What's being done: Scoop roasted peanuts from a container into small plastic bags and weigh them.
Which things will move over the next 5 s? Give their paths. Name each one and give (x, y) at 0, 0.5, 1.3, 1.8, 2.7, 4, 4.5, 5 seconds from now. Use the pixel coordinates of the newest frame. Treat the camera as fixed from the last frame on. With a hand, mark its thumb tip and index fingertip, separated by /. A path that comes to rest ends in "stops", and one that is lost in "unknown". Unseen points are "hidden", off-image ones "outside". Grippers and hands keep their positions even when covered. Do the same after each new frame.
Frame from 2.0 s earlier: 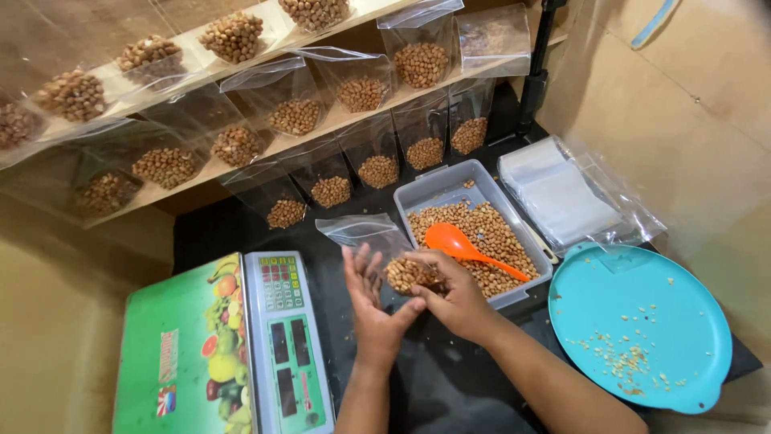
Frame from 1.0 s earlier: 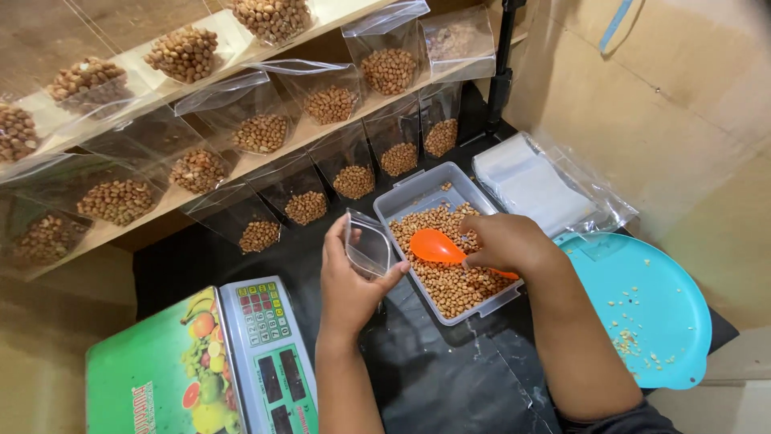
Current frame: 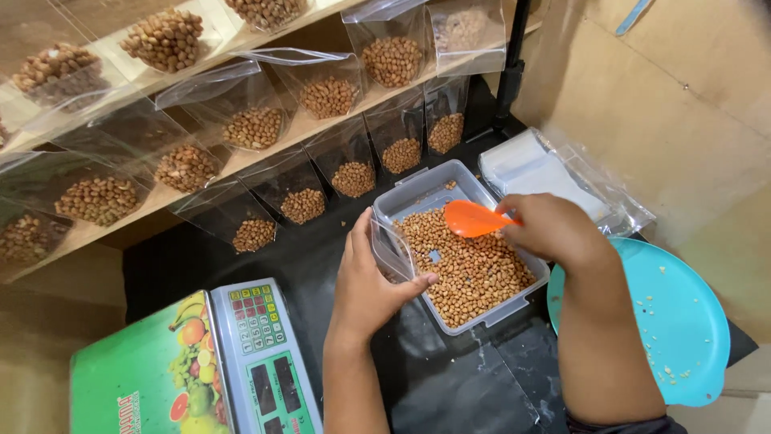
clear zip bag of peanuts: (392, 257) (392, 255) (395, 257) (395, 257) (396, 254) (399, 254) (407, 253) (404, 251)
orange plastic spoon: (479, 219) (476, 229) (454, 257) (488, 240) (469, 218) (477, 202) (469, 189) (449, 193)
left hand: (437, 276)/(371, 204) (435, 278)/(373, 209) (440, 294)/(365, 203) (438, 289)/(372, 204) (436, 288)/(374, 205) (437, 288)/(378, 206) (444, 288)/(390, 208) (442, 283)/(385, 210)
right hand: (507, 231)/(502, 213) (504, 234)/(497, 225) (486, 255)/(475, 250) (518, 242)/(509, 235) (504, 224)/(496, 214) (518, 209)/(509, 198) (506, 199)/(508, 186) (484, 206)/(487, 191)

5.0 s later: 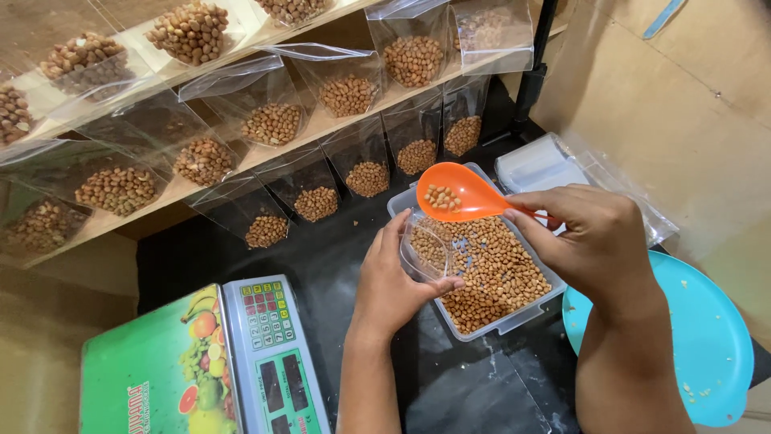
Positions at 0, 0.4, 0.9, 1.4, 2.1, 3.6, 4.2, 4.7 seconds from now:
clear zip bag of peanuts: (424, 253) (424, 251) (424, 251) (422, 254) (387, 258) (186, 398) (162, 412) (162, 412)
orange plastic spoon: (473, 197) (455, 214) (472, 204) (494, 250) (491, 264) (512, 253) stops
left hand: (462, 287)/(406, 212) (462, 283)/(403, 212) (463, 285)/(404, 211) (460, 286)/(401, 212) (447, 274)/(359, 207) outside outside outside
right hand: (510, 211)/(513, 196) (491, 228)/(494, 216) (518, 217)/(522, 204) (526, 249)/(519, 240) (473, 286)/(462, 225) (207, 363)/(200, 371) (250, 359)/(215, 297) (251, 376)/(211, 311)

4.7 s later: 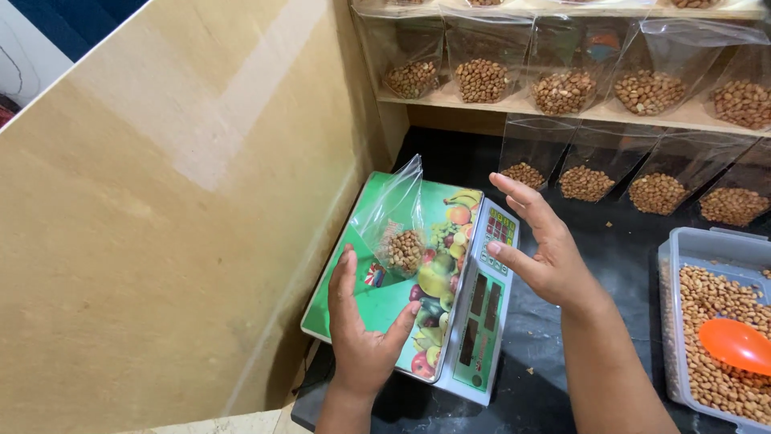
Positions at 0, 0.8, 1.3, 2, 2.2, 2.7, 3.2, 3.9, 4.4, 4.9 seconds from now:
left hand: (414, 307)/(351, 255) (403, 285)/(339, 240) (400, 273)/(328, 232) (410, 284)/(336, 239) (416, 285)/(339, 241) (434, 296)/(363, 247) (609, 349)/(576, 270) (683, 391)/(659, 282) (593, 341)/(556, 260) (591, 338)/(557, 257)
right hand: (488, 247)/(498, 181) (456, 230)/(460, 163) (438, 229)/(439, 152) (439, 235)/(443, 155) (463, 230)/(474, 147) (484, 260)/(496, 176) (649, 320)/(728, 231) outside (718, 359)/outside (731, 364)/outside

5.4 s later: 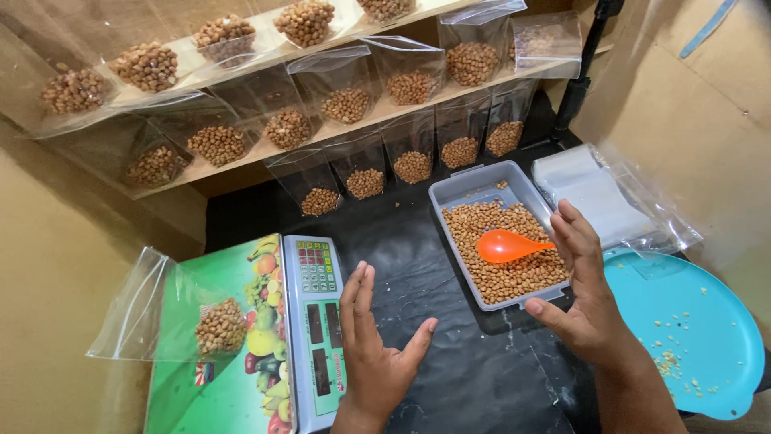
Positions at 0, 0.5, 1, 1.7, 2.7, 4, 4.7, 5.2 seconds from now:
left hand: (431, 323)/(370, 270) (480, 296)/(424, 239) (559, 297)/(532, 235) (533, 258)/(480, 209) (454, 286)/(464, 311) (454, 290)/(456, 252) (454, 281)/(417, 233) (454, 275)/(419, 227)
right hand: (526, 299)/(556, 215) (571, 286)/(600, 206) (581, 289)/(537, 223) (586, 295)/(543, 265) (618, 261)/(586, 267) (574, 256)/(581, 221) (579, 262)/(600, 192) (599, 257)/(625, 193)

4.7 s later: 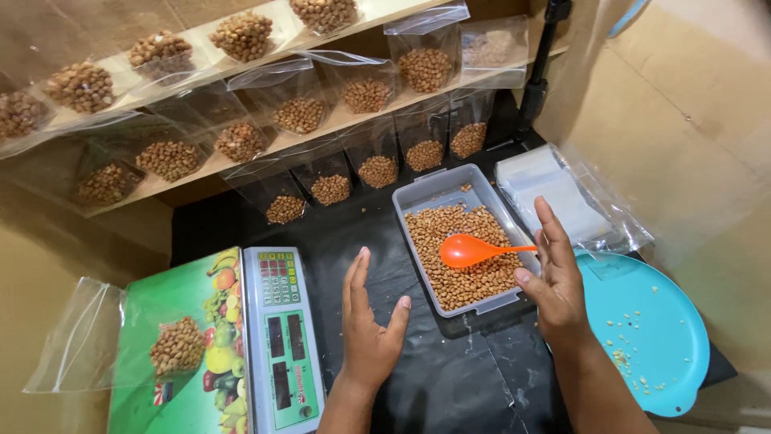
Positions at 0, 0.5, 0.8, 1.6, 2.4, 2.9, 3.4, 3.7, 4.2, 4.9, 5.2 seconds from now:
clear zip bag of peanuts: (146, 344) (146, 344) (146, 344) (146, 344) (170, 342) (184, 335) (168, 342) (161, 345) (174, 340) (192, 331) (197, 329)
left hand: (404, 297)/(365, 253) (404, 293)/(366, 247) (322, 335)/(288, 302) (174, 396)/(145, 389) (159, 384)/(137, 367) (156, 377)/(152, 376) (126, 376)/(113, 366) (102, 373)/(100, 362) (113, 367)/(112, 360) (179, 374)/(163, 343) (186, 377)/(185, 368)
right hand: (521, 276)/(541, 205) (541, 270)/(566, 205) (460, 272)/(472, 201) (222, 305)/(206, 287) (211, 307)/(185, 284) (215, 315)/(213, 310) (196, 307)/(179, 287) (196, 300)/(182, 286) (206, 300)/(202, 290) (227, 325)/(218, 313) (226, 326)/(231, 321)

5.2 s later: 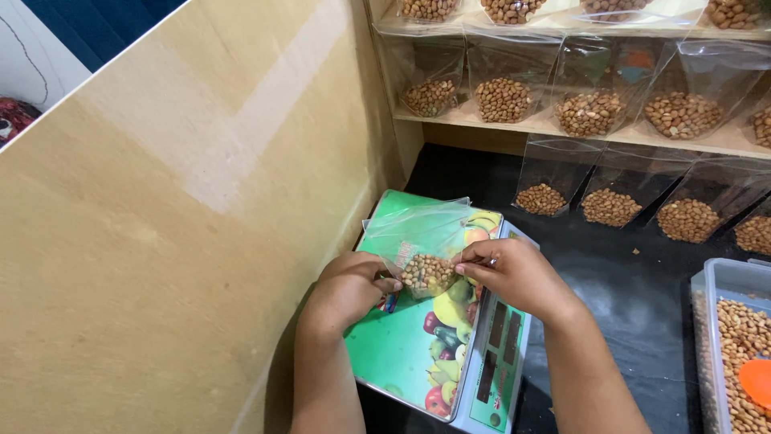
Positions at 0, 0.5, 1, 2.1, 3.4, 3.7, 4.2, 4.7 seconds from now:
clear zip bag of peanuts: (423, 253) (422, 250) (425, 254) (440, 260) (704, 269) (722, 264) (720, 289) (726, 290)
orange plastic spoon: (758, 382) (758, 382) (758, 382) (758, 382) outside (747, 362) outside outside
left hand: (399, 286)/(395, 277) (394, 284)/(397, 279) (406, 306)/(404, 253) (431, 292)/(432, 268) outside/(713, 224) outside/(735, 210) (754, 331)/(729, 237) (760, 352)/(729, 225)
right hand: (459, 270)/(459, 267) (460, 267)/(457, 264) (457, 279)/(451, 253) (472, 269)/(459, 260) outside outside outside outside

